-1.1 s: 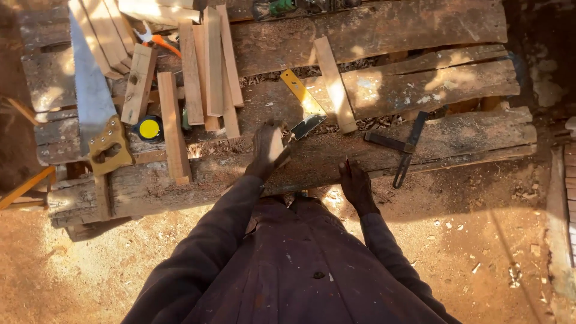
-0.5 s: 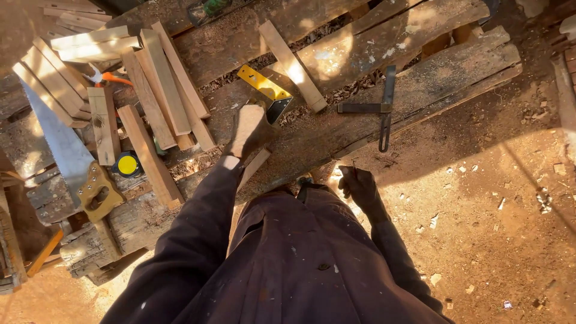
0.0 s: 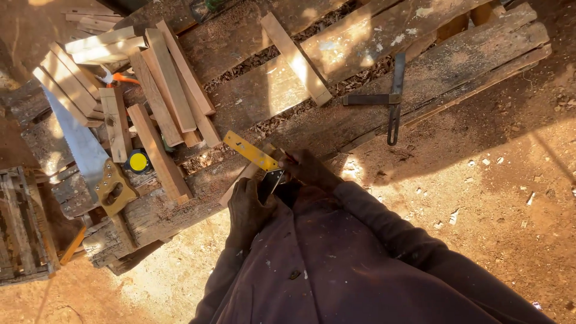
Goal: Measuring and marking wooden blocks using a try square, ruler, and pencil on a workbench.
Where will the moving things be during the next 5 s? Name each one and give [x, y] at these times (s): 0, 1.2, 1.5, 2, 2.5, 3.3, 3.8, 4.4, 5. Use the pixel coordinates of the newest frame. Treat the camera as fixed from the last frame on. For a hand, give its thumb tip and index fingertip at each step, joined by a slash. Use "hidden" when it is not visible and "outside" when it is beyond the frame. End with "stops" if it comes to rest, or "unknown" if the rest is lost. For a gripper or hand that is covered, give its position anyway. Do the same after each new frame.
yellow try square with black handle: [256, 155] [249, 146] [250, 147] [249, 145] [249, 146] [250, 148] [248, 148] [304, 129] [296, 130]
red pencil: [289, 157] [285, 156] [285, 156] [283, 154] [278, 154] [281, 154] [278, 160] [332, 143] [326, 146]
left hand: [273, 197]/[261, 183] [274, 177]/[264, 159] [274, 177]/[264, 159] [274, 177]/[264, 158] [271, 176]/[263, 159] [273, 176]/[263, 158] [274, 177]/[260, 157] [259, 174]/[251, 163] [234, 175]/[235, 173]
right hand: [281, 162]/[285, 170] [274, 157]/[275, 164] [273, 158]/[275, 165] [273, 158]/[275, 165] [281, 154]/[275, 151] [284, 156]/[281, 155] [274, 167]/[277, 170] [318, 147]/[325, 156] [313, 150]/[320, 158]

